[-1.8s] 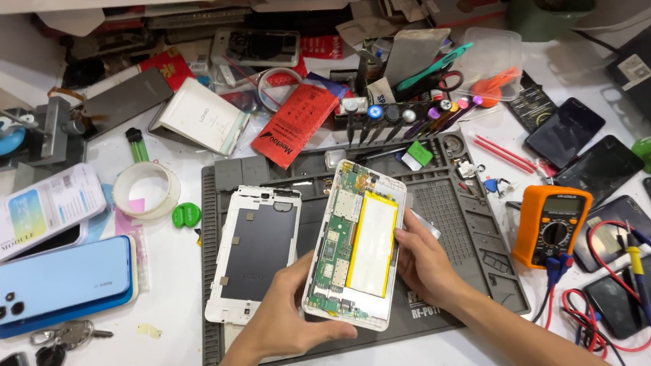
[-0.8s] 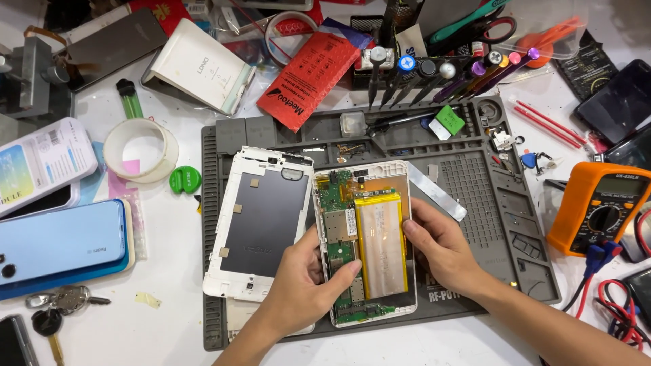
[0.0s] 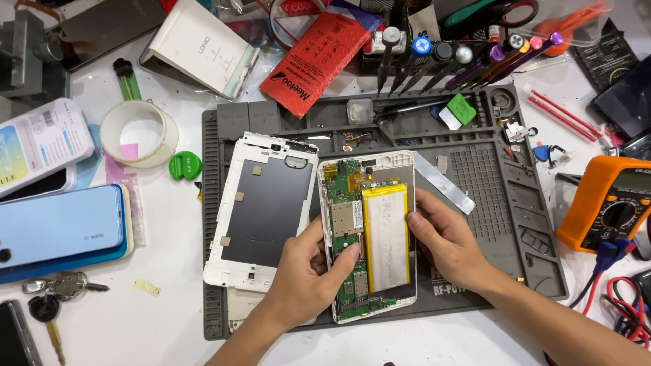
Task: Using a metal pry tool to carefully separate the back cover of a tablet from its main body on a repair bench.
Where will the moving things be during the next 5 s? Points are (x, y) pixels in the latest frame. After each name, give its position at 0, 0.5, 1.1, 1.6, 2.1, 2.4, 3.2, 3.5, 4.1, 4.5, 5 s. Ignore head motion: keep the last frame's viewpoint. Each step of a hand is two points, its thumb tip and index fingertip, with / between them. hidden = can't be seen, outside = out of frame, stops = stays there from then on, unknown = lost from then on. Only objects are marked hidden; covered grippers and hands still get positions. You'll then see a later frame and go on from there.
left hand: (356, 248)/(362, 218) (359, 248)/(358, 216) (373, 259)/(355, 215) (357, 246)/(360, 215) (370, 266)/(363, 222) (360, 258)/(361, 219) (359, 257)/(348, 226) (358, 256)/(348, 225) (357, 254)/(349, 221) (355, 253)/(355, 227) (355, 250)/(354, 221)
right hand: (411, 217)/(392, 190) (412, 217)/(393, 190) (408, 218)/(390, 193) (408, 220)/(389, 190) (410, 220)/(390, 189) (413, 222)/(394, 195) (415, 229)/(399, 199) (413, 232)/(395, 199) (411, 228)/(394, 196) stops

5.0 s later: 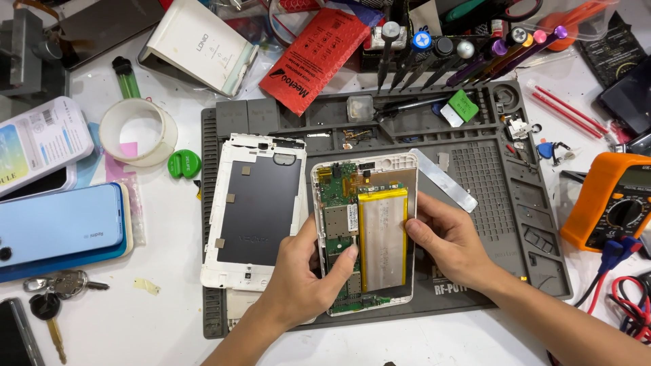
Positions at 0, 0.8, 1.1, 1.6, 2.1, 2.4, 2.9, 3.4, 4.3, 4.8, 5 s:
silver battery with yellow edges: (384, 240) (387, 242) (393, 243) (397, 239) (396, 237) (395, 237) (395, 242) stops
left hand: (354, 249)/(353, 220) (358, 253)/(353, 234) (360, 251)/(345, 250) (351, 243)/(331, 251) (348, 240)/(339, 244) (349, 242)/(335, 247) (349, 245)/(341, 238) (351, 248)/(341, 241) (350, 248)/(344, 229) (350, 249)/(342, 236) (351, 248)/(341, 236)
right hand: (409, 224)/(390, 192) (398, 233)/(405, 187) (403, 234)/(423, 192) (411, 220)/(425, 192) (408, 217)/(422, 186) (408, 219)/(420, 188) (406, 229)/(424, 195) (409, 235)/(430, 203) (407, 236)/(427, 202) stops

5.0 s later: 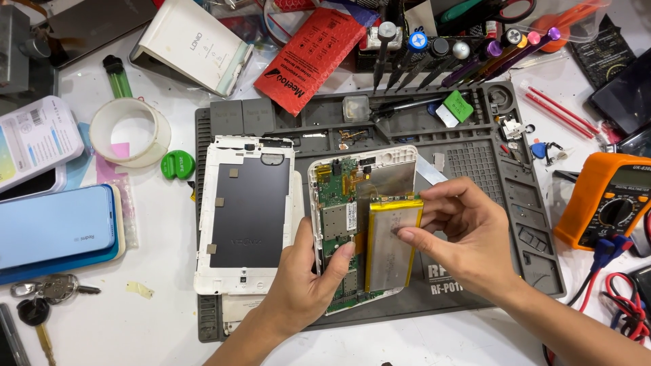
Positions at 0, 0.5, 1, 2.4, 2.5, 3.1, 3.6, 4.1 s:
left hand: (348, 249)/(337, 237) (348, 248)/(339, 238) (348, 248)/(339, 236) (347, 245)/(341, 232) (344, 250)/(345, 229) (328, 231)/(331, 232) (331, 237)/(326, 240) (339, 241)/(327, 246)
right hand: (404, 235)/(422, 199) (402, 236)/(421, 200) (401, 235)/(420, 199) (399, 225)/(413, 188) (397, 221)/(408, 185) stops

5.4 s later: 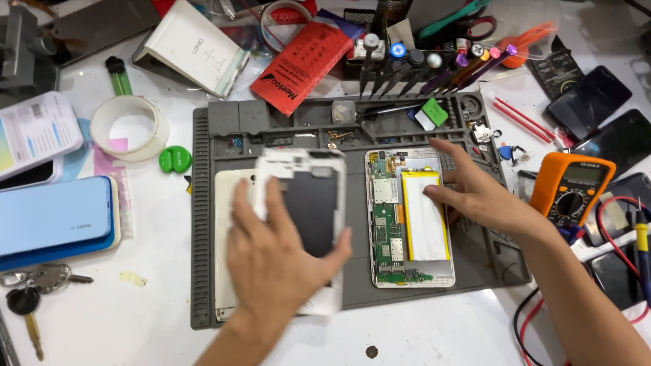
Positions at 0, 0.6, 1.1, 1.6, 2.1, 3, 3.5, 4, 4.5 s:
opened tablet body with green circuit board: (407, 222) (429, 219) (422, 229) stops
silver battery with yellow edges: (425, 216) (448, 216) (439, 225) stops
white tablet cover with dark grey inner panel: (302, 226) (353, 233) stops
white Advan tablet: (232, 229) (232, 229) (268, 234) (266, 240) (193, 248) (263, 248) (274, 252) (267, 258) (267, 257)
flat metal pry tool: (398, 159) (398, 159) (398, 159) (398, 159) (398, 159) (398, 159) (398, 159) (468, 181) (473, 161)
left hand: (344, 229)/(271, 181) (343, 223)/(323, 188) (299, 218)/(234, 181) (299, 223)/(233, 196) (182, 218)/(155, 192) (251, 205)/(242, 196) (258, 212)/(246, 201) (259, 208)/(246, 198) (258, 206)/(250, 197)
right hand: (428, 187)/(427, 143) (450, 191)/(443, 144) (441, 204)/(435, 156) (446, 184)/(434, 156) (442, 177)/(434, 165) (468, 194)/(454, 179) (461, 201)/(465, 179) (506, 157)/(496, 164) (506, 191)/(480, 171)

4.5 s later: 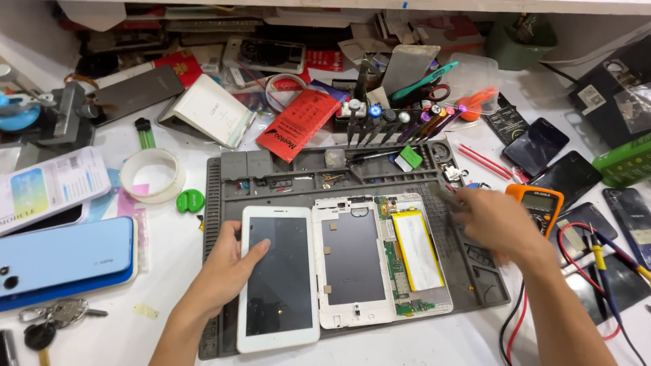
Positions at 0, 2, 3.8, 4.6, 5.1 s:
white Advan tablet: (278, 277) (279, 274) (296, 320) (306, 295) (318, 261)
flat metal pry tool: (446, 195) (423, 163) stops
left hand: (264, 240)/(256, 234) (247, 225)/(254, 231) (292, 270)/(291, 273) (281, 250)/(293, 248) (350, 333)/(295, 228)

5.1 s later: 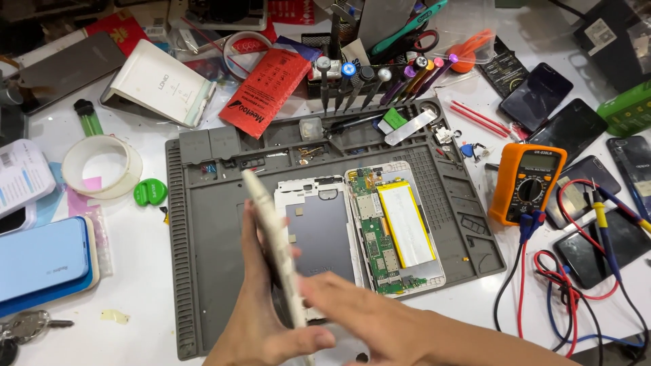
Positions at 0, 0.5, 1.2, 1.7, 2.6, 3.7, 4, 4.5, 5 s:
opened tablet body with green circuit board: (393, 230) (393, 230) (389, 224) (414, 214) stops
silver battery with yellow edges: (407, 224) (402, 218) (408, 218) (438, 205) (436, 209) stops
white Advan tablet: (278, 259) (240, 251) (236, 251) (243, 247) (255, 249) (293, 256) (280, 249) (285, 261) (297, 267)
left hand: (324, 332)/(260, 215) (260, 252)/(242, 214) (247, 248)/(262, 211) (234, 234)/(276, 217) (247, 254)/(295, 214) (253, 237)/(313, 225) (237, 230)/(311, 214) (265, 274)/(280, 223) (290, 269)/(301, 224)
right hand: (339, 360)/(295, 291) (390, 215)/(417, 193) (388, 224)/(407, 195) (420, 211)/(437, 174) (420, 214)/(448, 160) (338, 270)/(336, 208) (340, 292)/(323, 219) outside/(309, 274) (323, 302)/(311, 278)

